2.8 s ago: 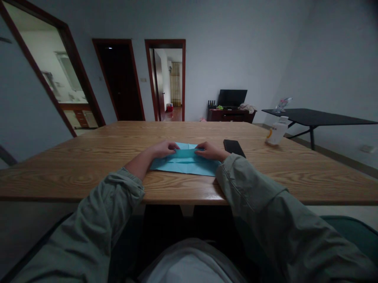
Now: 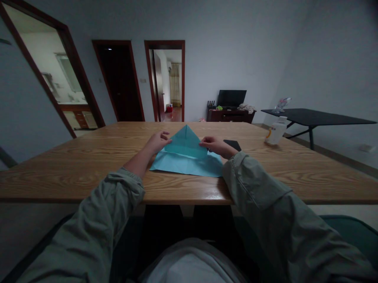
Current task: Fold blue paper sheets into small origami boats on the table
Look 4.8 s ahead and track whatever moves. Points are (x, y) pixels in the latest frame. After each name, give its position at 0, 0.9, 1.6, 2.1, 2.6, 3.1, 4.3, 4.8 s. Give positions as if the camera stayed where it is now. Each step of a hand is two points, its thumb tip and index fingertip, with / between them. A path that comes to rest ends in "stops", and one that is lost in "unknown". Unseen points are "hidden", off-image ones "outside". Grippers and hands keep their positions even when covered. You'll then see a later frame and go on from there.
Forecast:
folded blue origami paper: (186, 144) (189, 136) (189, 144) (190, 147) (189, 151) stops
left hand: (173, 140)/(169, 135) (185, 137)/(185, 137) (178, 146)/(177, 140) (172, 153)/(178, 148) (174, 155)/(174, 154) (175, 153)/(174, 148) (174, 155)/(172, 152) (174, 155)/(173, 155)
right hand: (199, 143)/(203, 146) (204, 134)/(204, 127) (203, 143)/(202, 145) (204, 149)/(204, 150) (203, 150)/(204, 148) (201, 151)/(200, 150) (208, 151)/(207, 150) (207, 150)/(207, 150)

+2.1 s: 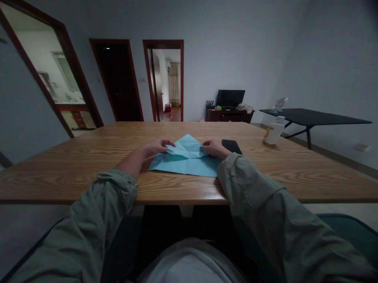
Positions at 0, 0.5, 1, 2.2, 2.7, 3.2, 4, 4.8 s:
left hand: (169, 153)/(175, 147) (171, 154)/(172, 153) (172, 152)/(172, 148) (171, 154)/(170, 152) stops
right hand: (201, 148)/(201, 149) (201, 150)/(202, 148) (198, 150)/(198, 149) (205, 151)/(205, 149) (205, 150)/(205, 150) (204, 150)/(203, 149) (198, 155)/(200, 151) (199, 154)/(200, 151)

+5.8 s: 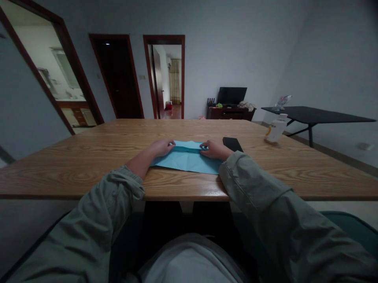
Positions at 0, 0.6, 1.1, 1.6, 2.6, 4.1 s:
folded blue origami paper: (188, 147) (189, 144) (187, 141) (183, 139) (183, 139) (192, 130)
left hand: (174, 147)/(175, 146) (174, 142)/(174, 141) (174, 129)/(171, 126) (174, 126)/(171, 126) (169, 127)/(166, 128) (195, 131)/(192, 126)
right hand: (201, 152)/(200, 146) (206, 146)/(205, 148) (201, 146)/(197, 145) (193, 151)/(192, 148) (202, 136)/(204, 141) (189, 135)/(191, 130)

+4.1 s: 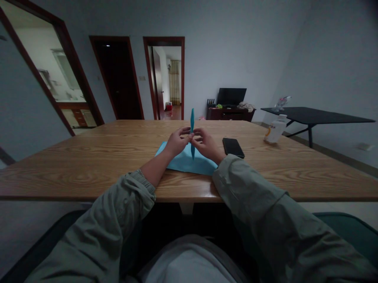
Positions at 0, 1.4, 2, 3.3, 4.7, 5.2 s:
folded blue origami paper: (193, 134) (191, 135) (192, 137) (188, 136) (187, 139) (188, 145)
left hand: (195, 134)/(192, 129) (185, 137)/(188, 129) (181, 136)/(187, 129) (182, 138)/(180, 128) (182, 138)/(181, 140) (185, 141)/(183, 131)
right hand: (190, 139)/(191, 133) (194, 137)/(192, 130) (198, 135)/(195, 133) (195, 140)/(196, 129) (196, 141)/(194, 141) (194, 141)/(194, 137)

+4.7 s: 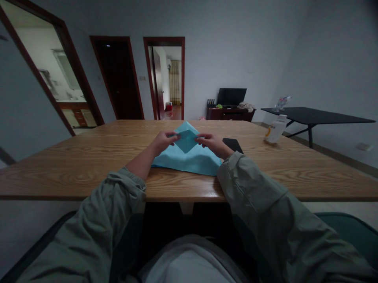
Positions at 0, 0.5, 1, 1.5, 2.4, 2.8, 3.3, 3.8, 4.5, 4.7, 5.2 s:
folded blue origami paper: (187, 137) (187, 143) (180, 130) (187, 135) (181, 136) (187, 130) (189, 134) (189, 137) (187, 135) (187, 138) (186, 144)
left hand: (181, 136)/(181, 138) (184, 139)/(182, 130) (178, 127)/(174, 125) (186, 137)/(185, 133) (182, 132)/(183, 132) (190, 136)/(191, 131) (191, 137)/(190, 130) (186, 134)/(186, 127) (186, 137)/(182, 125) (187, 139)/(185, 131) (187, 144)/(187, 141)
right hand: (195, 139)/(194, 139) (194, 139)/(193, 135) (196, 132)/(197, 130) (193, 135)/(192, 134) (186, 147)/(181, 132) (188, 140)/(186, 128) (190, 139)/(187, 128) (195, 137)/(191, 127) (193, 136)/(191, 127) (191, 138)/(190, 136) (189, 142)/(188, 139)

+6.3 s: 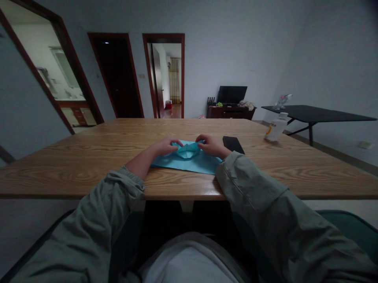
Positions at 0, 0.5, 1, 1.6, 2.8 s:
left hand: (177, 149)/(183, 148) (183, 150)/(184, 146) (177, 139)/(183, 143) (186, 144)/(188, 151) (187, 163)/(188, 154)
right hand: (199, 145)/(195, 143) (196, 146)/(193, 142) (193, 151)/(196, 132) (194, 159)/(194, 144) (194, 152)/(198, 138)

